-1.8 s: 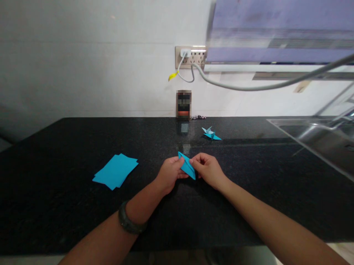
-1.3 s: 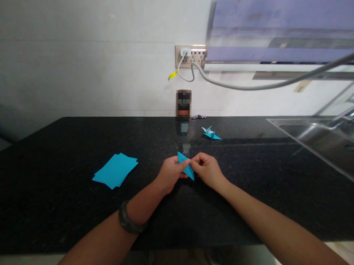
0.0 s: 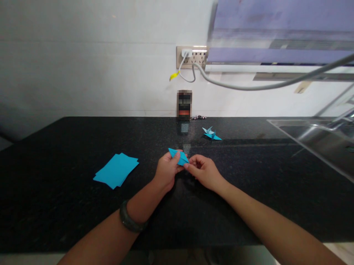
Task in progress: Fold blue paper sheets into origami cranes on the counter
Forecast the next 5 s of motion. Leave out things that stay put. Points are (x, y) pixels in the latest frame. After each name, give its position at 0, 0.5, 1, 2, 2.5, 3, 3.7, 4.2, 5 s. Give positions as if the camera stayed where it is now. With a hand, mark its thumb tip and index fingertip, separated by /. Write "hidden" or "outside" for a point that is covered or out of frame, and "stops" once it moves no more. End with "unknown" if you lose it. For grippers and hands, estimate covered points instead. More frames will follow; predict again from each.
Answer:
partly folded blue origami paper: (180, 158) (190, 160) (190, 160) (188, 167) (188, 167) (189, 166) (187, 167) (187, 168) (189, 172)
left hand: (181, 152)/(182, 152) (189, 159)/(187, 160) (190, 160)/(186, 161) (190, 157)/(191, 166) (190, 159)/(191, 165) (190, 159)/(192, 165) (190, 158)/(191, 165) (191, 159)/(192, 165) (193, 161)/(197, 169)
right hand: (186, 164)/(190, 167) (194, 157)/(195, 157) (199, 153)/(195, 157) (193, 157)/(192, 160) (191, 158)/(190, 159) (194, 155)/(191, 161) (190, 159)/(191, 160) (191, 158)/(192, 160) (192, 158)/(194, 161)

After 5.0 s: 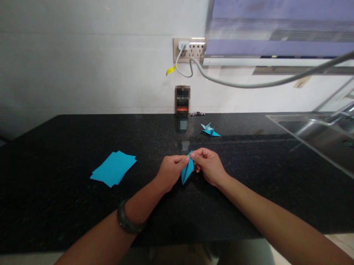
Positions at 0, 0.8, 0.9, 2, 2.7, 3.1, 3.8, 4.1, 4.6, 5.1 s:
partly folded blue origami paper: (188, 169) (187, 171) (188, 170) (184, 160) (187, 153) (193, 160) (191, 157) (189, 159) (189, 163) (187, 164)
left hand: (191, 157)/(195, 165) (192, 161)/(197, 166) (192, 163)/(197, 166) (185, 153)/(181, 144) (190, 155)/(190, 160) (193, 162)/(192, 167) (192, 158)/(188, 163) (186, 159)/(184, 164) (185, 162)/(183, 166) (181, 163)/(172, 170)
right hand: (190, 154)/(192, 158) (188, 158)/(191, 158) (190, 153)/(194, 159) (185, 160)/(190, 163) (189, 157)/(191, 161) (189, 156)/(192, 158) (196, 150)/(197, 157) (193, 156)/(194, 157) (189, 161)/(190, 164) (194, 162)/(200, 168)

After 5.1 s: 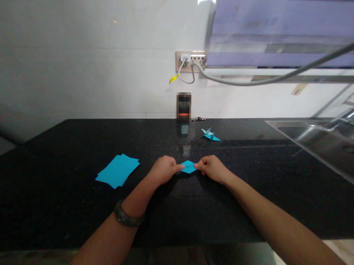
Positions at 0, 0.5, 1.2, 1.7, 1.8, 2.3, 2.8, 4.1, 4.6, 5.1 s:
left hand: (183, 167)/(173, 173) (184, 175)/(186, 175) (185, 172)/(187, 171) (184, 169)/(186, 173) (184, 168)/(185, 173) (184, 168)/(185, 171) (183, 167)/(184, 169) (184, 171)/(184, 173) (185, 173)/(186, 167) (185, 172)/(183, 176)
right hand: (195, 165)/(201, 172) (193, 168)/(190, 165) (192, 169)/(190, 171) (190, 171)/(190, 171) (190, 171)/(189, 171) (190, 167)/(189, 171) (192, 170)/(189, 170) (199, 168)/(193, 167) (198, 173)/(186, 173) (188, 176)/(189, 177)

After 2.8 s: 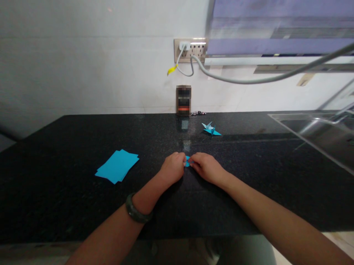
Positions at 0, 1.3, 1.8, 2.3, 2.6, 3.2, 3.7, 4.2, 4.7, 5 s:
right hand: (192, 165)/(189, 165) (199, 163)/(193, 162) (197, 168)/(185, 168) (188, 171)/(189, 172) (190, 170)/(187, 170) (187, 168)/(188, 167) (187, 165)/(188, 167) (187, 165)/(187, 169) (188, 164)/(188, 167) (188, 169)/(186, 170)

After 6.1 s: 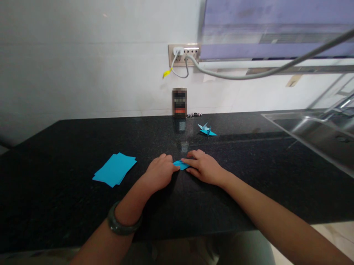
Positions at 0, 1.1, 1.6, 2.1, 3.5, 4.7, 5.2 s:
partly folded blue origami paper: (181, 165) (184, 175) (181, 173) (182, 173) (184, 174) (183, 169) (183, 170)
left hand: (175, 168)/(178, 171) (179, 168)/(179, 170) (177, 169)/(180, 170) (177, 168)/(179, 170) (187, 187)/(179, 177) (179, 170)/(179, 175) (178, 171)/(179, 175)
right hand: (188, 170)/(181, 162) (184, 168)/(184, 168) (184, 169)/(183, 168) (185, 168)/(183, 170) (191, 177)/(187, 175) (187, 171)/(186, 174) (187, 170)/(186, 174)

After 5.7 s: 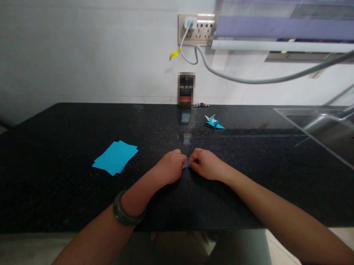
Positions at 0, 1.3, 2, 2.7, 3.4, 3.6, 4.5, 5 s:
partly folded blue origami paper: (188, 163) (188, 161) (188, 162) (186, 160) (190, 139) (191, 138) (196, 140) (195, 142)
left hand: (182, 163)/(183, 169) (183, 174)/(186, 169) (181, 175)/(185, 171) (173, 139)/(178, 135) (194, 145)/(189, 143) (193, 145)/(190, 144) (193, 147)/(194, 147) (192, 147)/(193, 147)
right hand: (191, 163)/(190, 168) (191, 163)/(194, 164) (192, 164)/(187, 159) (191, 166)/(186, 159) (192, 148)/(192, 145) (193, 148)/(193, 146) (196, 146)/(195, 151) (196, 148)/(195, 152)

